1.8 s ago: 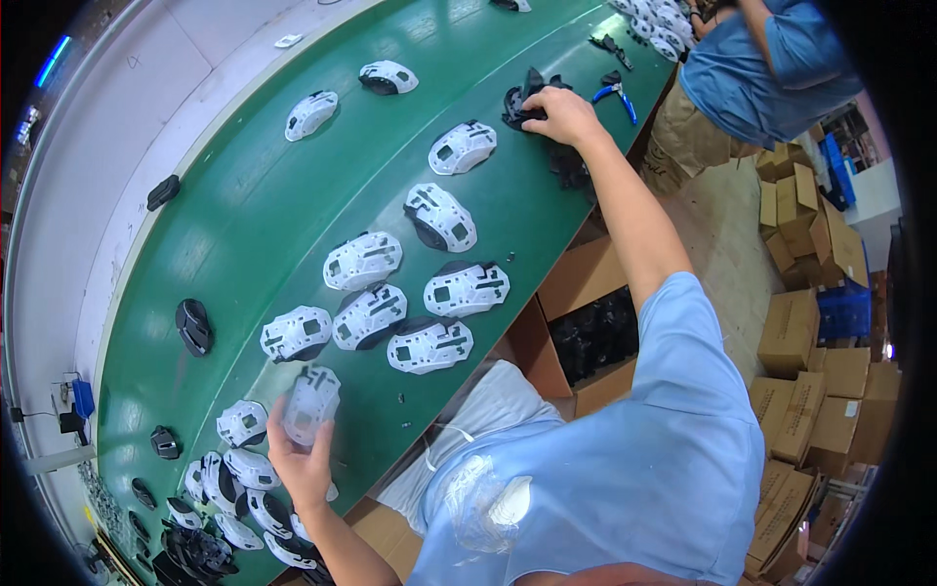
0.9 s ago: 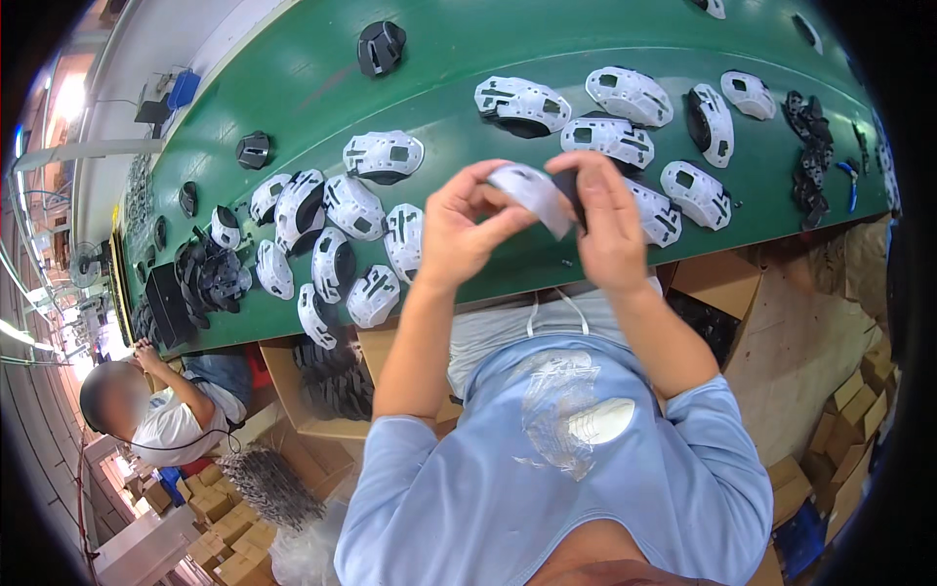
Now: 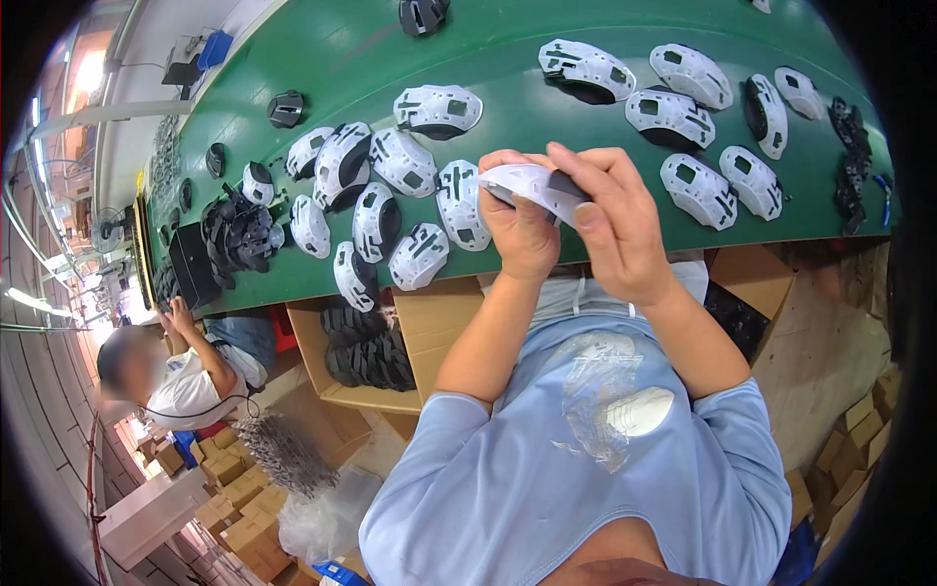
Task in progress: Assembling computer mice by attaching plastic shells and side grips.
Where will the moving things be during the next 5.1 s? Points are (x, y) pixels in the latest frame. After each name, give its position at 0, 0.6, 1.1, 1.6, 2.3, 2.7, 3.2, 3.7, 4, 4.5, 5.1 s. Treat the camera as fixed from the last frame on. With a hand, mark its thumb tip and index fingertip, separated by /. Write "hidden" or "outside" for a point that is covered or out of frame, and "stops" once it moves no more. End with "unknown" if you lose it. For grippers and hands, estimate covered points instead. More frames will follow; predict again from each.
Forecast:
white mouse shell: (530, 188) (532, 188) (565, 196) (545, 189) (547, 166) (560, 140) (561, 142) (561, 142) (572, 143) (555, 136) (552, 174)
black side grip: (568, 186) (575, 185) (600, 165) (558, 150) (549, 133) (545, 164) (542, 165) (542, 165) (554, 165) (554, 114) hidden
black mouse top cover: hidden hidden hidden hidden hidden hidden (262, 227) (595, 127) (639, 131) (601, 154) (574, 172)
left hand: (521, 196)/(519, 158) (550, 190)/(517, 162) (542, 168)/(564, 145) (490, 162)/(527, 141) (498, 152)/(504, 122) (296, 225)/(287, 223) (272, 224)/(276, 222) (556, 189)/(534, 107) (563, 180)/(554, 111) (529, 121)/(532, 98) (518, 141)/(557, 124)
right hand: (579, 208)/(563, 146) (584, 211)/(572, 160) (592, 174)/(588, 152) (561, 171)/(564, 152) (577, 154)/(569, 128) (593, 173)/(573, 163) (564, 208)/(546, 169) (604, 151)/(600, 93) (634, 137)/(636, 102) (607, 158)/(594, 113) (575, 199)/(571, 145)

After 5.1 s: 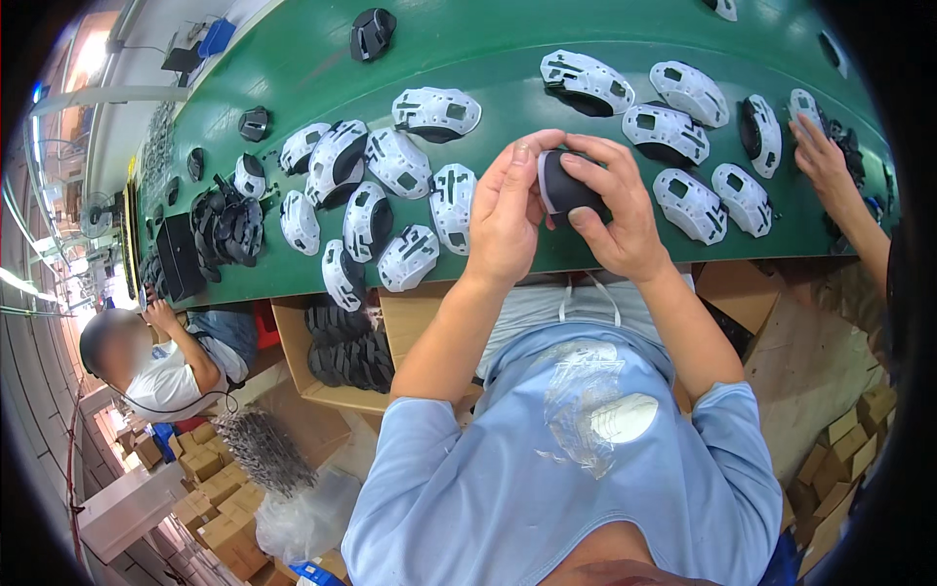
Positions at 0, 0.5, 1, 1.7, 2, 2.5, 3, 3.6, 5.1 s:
white mouse shell: (548, 182) (563, 178) (533, 195) (562, 214) (553, 214) (515, 188) (526, 179) (531, 256) (416, 14)
black mouse top cover: (570, 182) (583, 179) (546, 189) (564, 215) (554, 212) (509, 174) (522, 167) (530, 260) (416, 13)
left hand: (516, 148)/(555, 133) (595, 221)/(542, 124) (574, 209)/(549, 128) (561, 215)/(548, 213) (551, 208)/(542, 211) (453, 163)/(480, 156) (476, 158)/(504, 147) (549, 266)/(536, 248) outside
right hand: (569, 208)/(568, 155) (597, 221)/(589, 150) (571, 222)/(559, 175) (580, 228)/(575, 188) (570, 229)/(565, 189) (571, 225)/(556, 200) (558, 229)/(563, 166) (556, 286)/(570, 222) (833, 161)/(837, 154)

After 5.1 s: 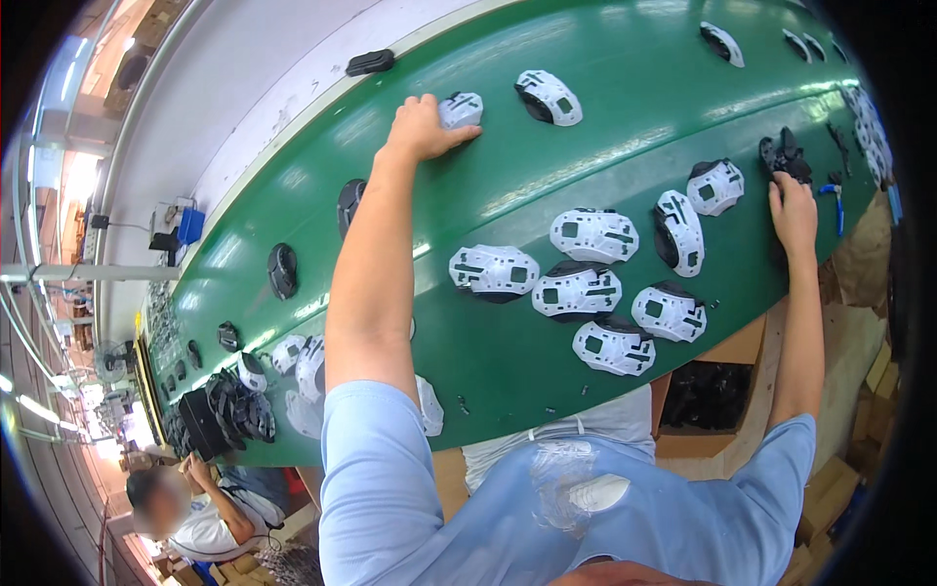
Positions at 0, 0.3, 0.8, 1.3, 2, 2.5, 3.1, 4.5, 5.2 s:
white mouse shell: (458, 111) (483, 155) (517, 327) (502, 330) (507, 373) (504, 386) (504, 415) (504, 414) (473, 400)
black side grip: hidden (793, 180) (570, 350) (520, 352) (522, 393) (521, 379) (523, 404) (508, 384) (485, 374)
left hand: (474, 132)/(433, 101) (501, 187)/(465, 135) (520, 370)/(497, 299) (470, 373)/(463, 327) (464, 370)/(490, 333) (472, 376)/(503, 362) (503, 416)/(503, 387) (488, 406)/(493, 387) (443, 405)/(457, 373)
right hand: (774, 185)/(777, 173) (791, 203)/(786, 187) (603, 329)/(580, 314) (550, 369)/(545, 350) (549, 383)/(533, 375) (536, 398)/(516, 390) (524, 425)/(508, 404) (514, 396)/(514, 387) (505, 393)/(503, 373)

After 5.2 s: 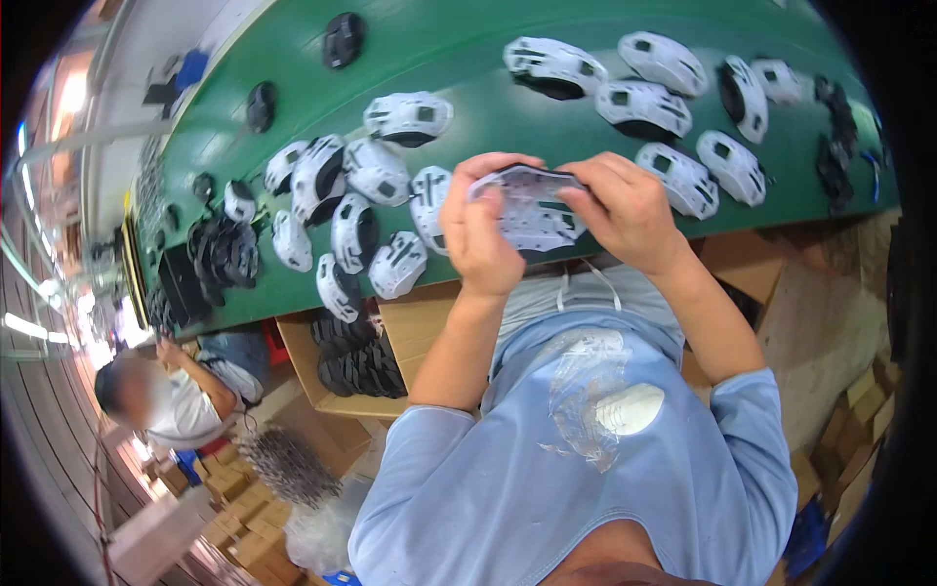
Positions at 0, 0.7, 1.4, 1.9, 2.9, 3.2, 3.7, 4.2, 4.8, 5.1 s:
white mouse shell: (527, 205) (542, 133) (521, 157) (521, 157) (521, 199) (520, 199) (517, 187) (477, 197) (527, 228) (525, 233)
black side grip: (548, 173) hidden hidden (519, 173) (531, 242) (521, 239) (505, 235) (490, 231) hidden hidden
black mouse top cover: hidden (256, 232) (471, 137) (566, 136) (586, 184) (555, 190) (566, 206) (546, 212) (561, 213) (556, 215)
left hand: (500, 189)/(520, 155) (265, 225)/(251, 231) (424, 178)/(413, 178) (566, 253)/(565, 242) (474, 269)/(496, 134) (518, 275)/(507, 133) (485, 216)/(497, 127) (406, 241)/(441, 140) (507, 315)/(503, 155) (518, 315)/(502, 168)
right hand: (571, 198)/(573, 171) (560, 148)/(560, 138) (488, 209)/(464, 138) (556, 155)/(537, 101) (564, 231)/(566, 161) (539, 238)/(539, 176) (550, 196)/(555, 176) (532, 244)/(523, 195) (551, 261)/(540, 208) (546, 276)/(526, 225)

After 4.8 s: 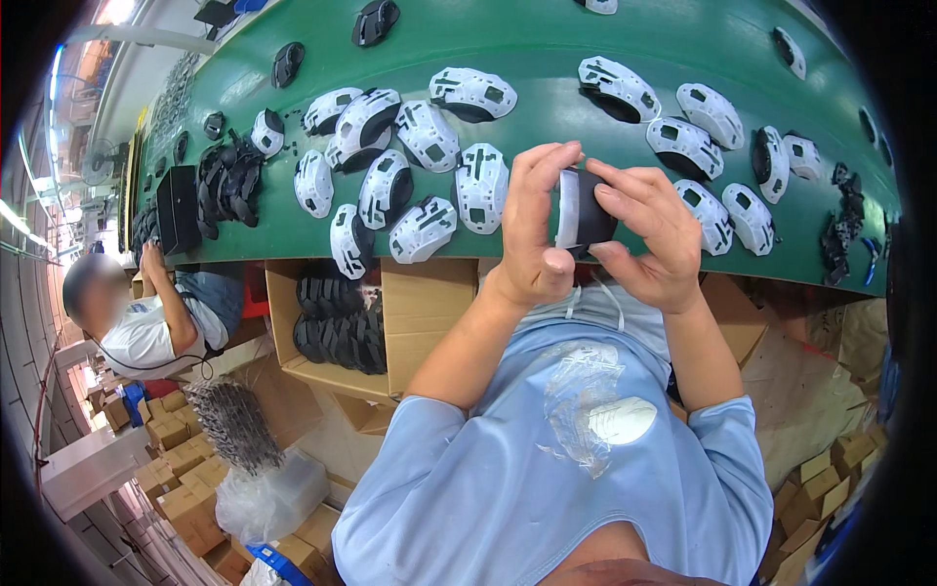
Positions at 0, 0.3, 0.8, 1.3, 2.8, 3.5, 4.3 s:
white mouse shell: (568, 209) (567, 213) (528, 205) (504, 217) (527, 207) (419, 26) (419, 26)
black mouse top cover: (591, 209) (592, 207) (542, 188) (516, 200) (522, 206) (419, 24) (419, 24)
white mouse shell: (597, 4) (597, 4) (597, 4) (597, 4) (597, 4) (597, 4) outside
left hand: (553, 275)/(563, 138) (564, 277)/(561, 147) (479, 203)/(515, 136) (425, 214)/(470, 155) (595, 192)/(573, 180) outside (503, 1)/outside
right hand: (588, 242)/(595, 187) (580, 256)/(579, 200) (533, 250)/(547, 179) (520, 241)/(505, 224) (612, 208)/(607, 184) (704, 241)/(692, 222) (826, 222)/(830, 233)

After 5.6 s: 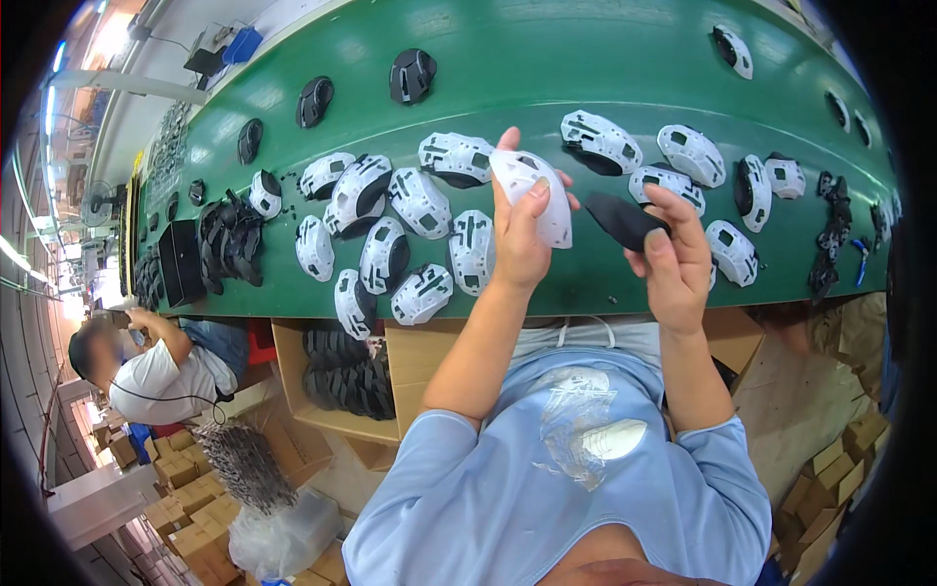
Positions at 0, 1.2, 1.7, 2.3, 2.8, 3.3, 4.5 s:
white mouse shell: (533, 196) (567, 282) (584, 294) (614, 225) (579, 223) (591, 216) (592, 232)
black side grip: (627, 221) (581, 204) hidden hidden (598, 232) (603, 238) (603, 209)
left hand: (536, 184)/(516, 134) (552, 232)/(594, 234) (571, 262)/(567, 262) (543, 220)/(547, 186) (539, 224)/(547, 194) (550, 211)/(550, 191) (568, 206)/(578, 184)
right hand: (646, 232)/(636, 195) (595, 216)/(589, 203) (592, 240)/(580, 224) (605, 225)/(593, 207) (600, 249)/(610, 210) (600, 259)/(607, 223) (597, 217)/(602, 205)

